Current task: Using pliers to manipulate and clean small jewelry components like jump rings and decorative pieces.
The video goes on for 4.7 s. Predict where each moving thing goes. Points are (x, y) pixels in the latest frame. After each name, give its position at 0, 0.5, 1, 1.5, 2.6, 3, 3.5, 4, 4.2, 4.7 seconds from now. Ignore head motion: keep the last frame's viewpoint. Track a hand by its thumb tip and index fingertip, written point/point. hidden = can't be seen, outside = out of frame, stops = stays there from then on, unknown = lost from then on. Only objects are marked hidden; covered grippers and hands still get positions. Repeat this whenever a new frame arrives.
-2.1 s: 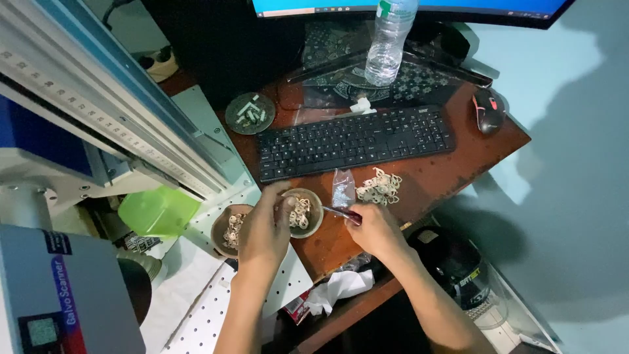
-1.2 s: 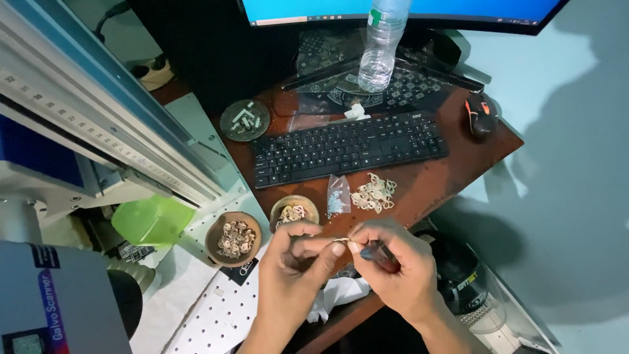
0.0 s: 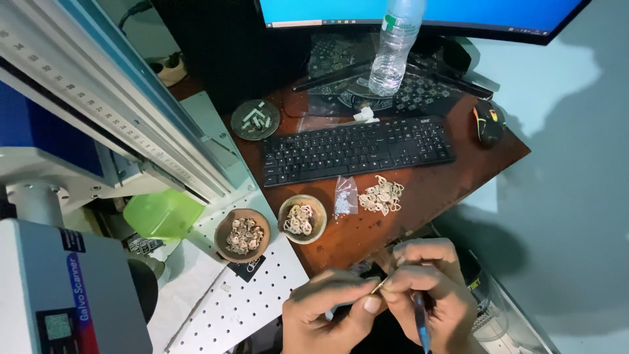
red-handled needle-nose pliers: (421, 317) (423, 320) (425, 319) (428, 314) (414, 268) (421, 271) (421, 274) stops
small gold openwork pendant: (379, 285) (380, 288) (381, 288) (382, 286) (377, 310) (377, 309) (380, 308) (382, 310) (381, 308) (373, 302)
left hand: (377, 295)/(375, 279) (377, 299)/(379, 280) (376, 300)/(376, 279) (377, 298)/(378, 277) (382, 318)/(382, 287) (378, 312)/(384, 288) (382, 314)/(387, 288) (382, 315)/(390, 291) (382, 315)/(390, 290) (379, 311)/(381, 287)
right hand: (386, 279)/(391, 284) (387, 285)/(389, 286) (385, 281)/(390, 283) (389, 280)/(392, 280) (383, 291)/(385, 272) (386, 304)/(400, 285) (395, 302)/(396, 278) (395, 302)/(400, 288) (395, 298)/(399, 286) (425, 283)/(417, 261)

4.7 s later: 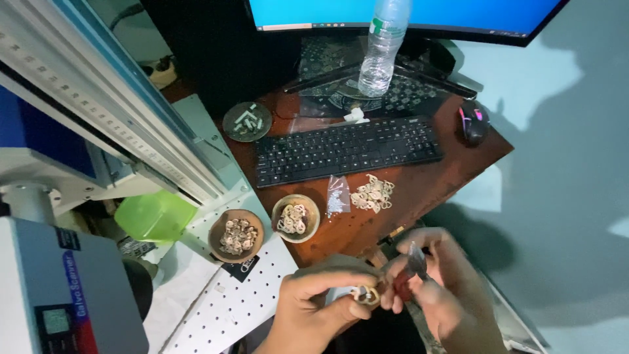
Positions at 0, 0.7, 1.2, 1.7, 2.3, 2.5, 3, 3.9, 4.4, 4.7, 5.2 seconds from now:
red-handled needle-nose pliers: (413, 269) (434, 298) (431, 299) (434, 301) (433, 307) (433, 308) (433, 307) (434, 312) (433, 316) stops
small gold openwork pendant: (366, 294) (374, 315) (374, 319) (376, 321) (374, 323) (374, 326) (375, 328) (380, 332) (382, 338) stops
left hand: (371, 302)/(373, 280) (374, 318)/(382, 296) (373, 323)/(381, 299) (371, 325)/(383, 298) (369, 334)/(379, 300) (370, 334)/(382, 302) (376, 341)/(385, 307) (376, 350)/(396, 313) (374, 329)/(400, 317) stops
right hand: (415, 273)/(407, 254) (442, 307)/(465, 311) (439, 302)/(452, 307) (443, 304)/(465, 310) (443, 310)/(460, 312) (445, 311)/(457, 312) (441, 314)/(452, 314) (446, 324)/(463, 308) (438, 331)/(479, 319) (438, 332)/(476, 322) (439, 333)/(478, 317)

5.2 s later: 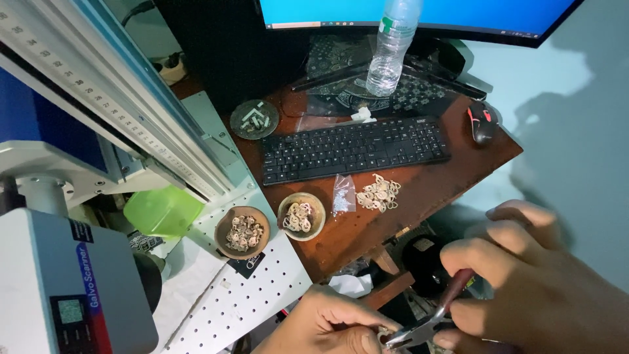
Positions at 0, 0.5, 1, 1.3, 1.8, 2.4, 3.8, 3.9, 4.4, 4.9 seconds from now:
red-handled needle-nose pliers: (436, 321) (438, 322) (436, 325) (434, 330) (444, 289) (443, 317) (435, 321) (437, 319) (434, 305) (444, 285)
small gold openwork pendant: (384, 338) (385, 338) (384, 336) (385, 340) (377, 329) (376, 333) (373, 323) (373, 324) (373, 316) (364, 290)
left hand: (378, 330)/(403, 319) (381, 327)/(410, 321) (383, 330)/(411, 325) (382, 336)/(403, 331) (373, 334)/(389, 307) (380, 346)/(366, 310) (382, 331)/(367, 301) (381, 335)/(366, 306) (378, 328)/(370, 308) (368, 293)/(362, 273)
right hand: (443, 334)/(483, 319) (440, 336)/(489, 330) (437, 337)/(473, 325) (433, 338)/(488, 337) (450, 302)/(483, 300) (430, 334)/(475, 334) (431, 336)/(470, 339) (435, 323)/(474, 337) (441, 317)/(460, 311) (452, 293)/(471, 306)

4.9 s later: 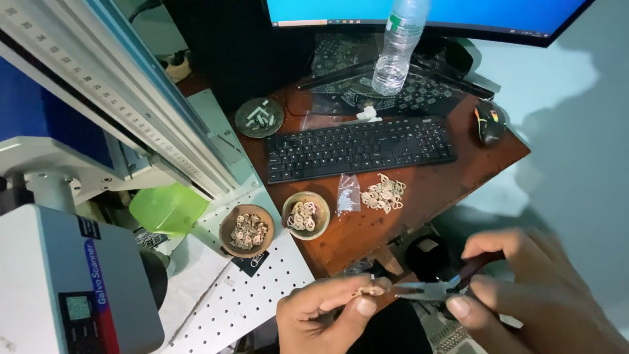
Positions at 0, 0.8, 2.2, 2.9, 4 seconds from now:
red-handled needle-nose pliers: (449, 287) (434, 304) (428, 304) (419, 306) (389, 271)
small gold openwork pendant: (369, 291) (377, 307) (377, 306) (380, 306) (368, 251)
left hand: (373, 294)/(367, 274) (379, 303)/(376, 291) (379, 306)/(373, 290) (380, 312)/(371, 295) (363, 264)/(365, 243)
right hand: (458, 296)/(477, 309) (443, 309)/(469, 319) (436, 306)/(459, 311) (431, 302)/(447, 331) (407, 287)/(390, 291)

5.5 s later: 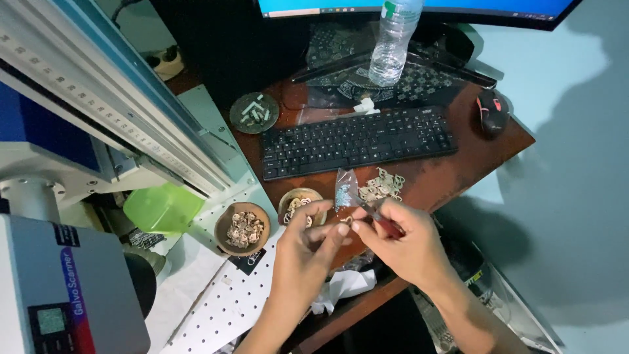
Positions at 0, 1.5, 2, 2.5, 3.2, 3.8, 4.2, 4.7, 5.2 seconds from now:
red-handled needle-nose pliers: (381, 221) (352, 223) (343, 214) (366, 210) (416, 295) (424, 314) (421, 316) (431, 324) (416, 284)
gold teardrop pendant: hidden hidden hidden (316, 207) (366, 270) (373, 281) (372, 281) (374, 290) (364, 275)
left hand: (346, 231)/(333, 207) (293, 194)/(299, 194) (288, 192)/(292, 188) (308, 218)/(313, 200) (363, 281)/(370, 263) (369, 292)/(374, 272) (369, 293)/(374, 272) (368, 299)/(376, 273) (352, 282)/(361, 274)
right hand: (358, 227)/(393, 240) (349, 226)/(346, 219) (340, 220)/(353, 227) (355, 215)/(353, 214) (380, 278)/(382, 267) (382, 287)/(386, 279) (380, 286)/(384, 276) (382, 295)/(384, 283) (365, 275)/(372, 269)

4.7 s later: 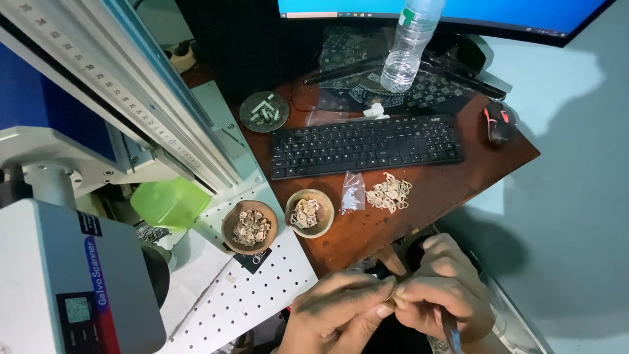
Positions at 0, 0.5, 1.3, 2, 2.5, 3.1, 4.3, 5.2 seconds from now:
red-handled needle-nose pliers: (450, 330) (433, 290) (429, 277) (430, 291) (446, 287) (388, 287) (443, 309) (449, 312)
gold teardrop pendant: (392, 294) (380, 279) (394, 296) (385, 314) (373, 307) (349, 299) (385, 316) (387, 316)
left hand: (386, 303)/(395, 277) (369, 285)/(376, 277) (401, 314)/(399, 280) (395, 324)/(382, 302) (376, 317)/(368, 291) (349, 313)/(332, 290) (390, 329)/(376, 304) (397, 327)/(383, 308)
right hand: (400, 300)/(401, 288) (381, 279)/(388, 273) (397, 286)/(400, 291) (399, 308)/(407, 311) (442, 248)/(435, 248) (391, 271)/(361, 277) (453, 320)/(469, 322) (462, 329)/(480, 327)

